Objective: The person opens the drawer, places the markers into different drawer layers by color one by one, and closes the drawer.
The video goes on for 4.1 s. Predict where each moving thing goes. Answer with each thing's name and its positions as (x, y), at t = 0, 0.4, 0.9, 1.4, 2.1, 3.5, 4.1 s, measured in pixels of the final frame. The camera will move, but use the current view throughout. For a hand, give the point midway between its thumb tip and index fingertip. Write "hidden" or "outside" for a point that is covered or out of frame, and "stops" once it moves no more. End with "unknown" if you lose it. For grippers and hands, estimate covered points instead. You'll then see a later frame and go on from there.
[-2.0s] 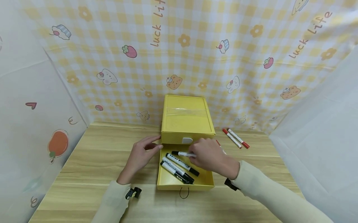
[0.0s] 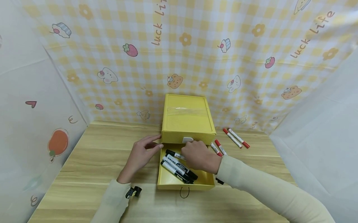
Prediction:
right hand: (187, 158) (187, 159) (192, 159) (196, 163) (193, 187) (185, 195) (185, 188)

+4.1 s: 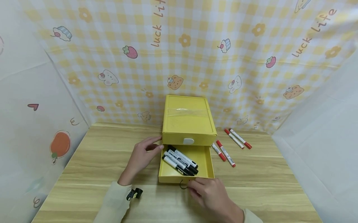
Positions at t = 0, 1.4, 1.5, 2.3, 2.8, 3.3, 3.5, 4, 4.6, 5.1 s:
yellow drawer with black loop handle: (187, 164) (186, 156) (186, 155) (186, 152) stops
left hand: (160, 142) (160, 142) (160, 142) (160, 142) (160, 142) (160, 142) (160, 142) (160, 142) (160, 150) (160, 152)
right hand: (186, 190) (186, 167) (186, 165) (185, 158) (186, 157) (187, 156) (187, 156) (189, 159) (187, 161) (186, 162)

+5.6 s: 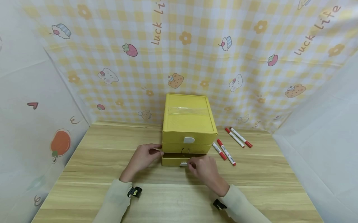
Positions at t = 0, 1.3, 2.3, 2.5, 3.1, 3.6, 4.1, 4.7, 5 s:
yellow drawer with white handle: (185, 160) (185, 170) (185, 176) stops
right hand: (187, 165) (187, 189) (189, 197) (196, 184) (219, 154) (218, 152) (216, 154) (218, 152) (219, 151)

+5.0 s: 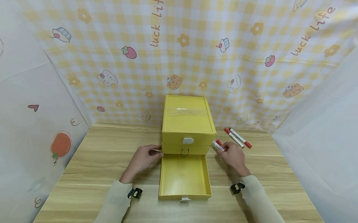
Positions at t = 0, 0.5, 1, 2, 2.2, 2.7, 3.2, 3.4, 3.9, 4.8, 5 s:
white marker with red cap: (220, 149) (222, 149) (224, 154) (216, 164) (211, 164) (198, 163) (187, 164) (183, 165) (180, 169) (179, 178) (179, 181)
right hand: (219, 151) (225, 155) (230, 161) (222, 169) (217, 169) (204, 168) (192, 169) (189, 170) (185, 172) (185, 181) (185, 184)

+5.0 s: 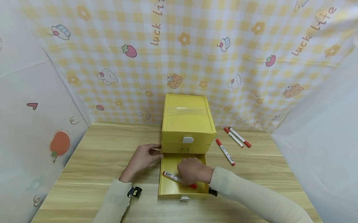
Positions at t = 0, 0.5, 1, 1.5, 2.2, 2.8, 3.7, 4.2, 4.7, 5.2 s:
white marker with red cap: (225, 152) (225, 152) (225, 152) (225, 152) (225, 152) (226, 153) (226, 153) (224, 156) (223, 163) (214, 166)
right hand: (184, 183) (183, 186) (183, 180) (200, 169) (224, 151) (226, 157) (226, 158) (227, 161) (228, 169) (220, 171)

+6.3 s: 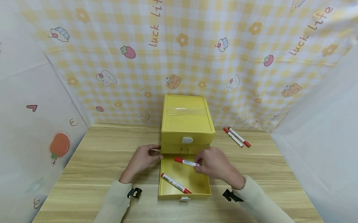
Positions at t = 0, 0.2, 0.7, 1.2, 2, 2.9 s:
white marker with red cap: (190, 163) (186, 165) (182, 168) (180, 172) (180, 175) (179, 176)
right hand: (194, 167) (190, 169) (185, 172) (182, 176) stops

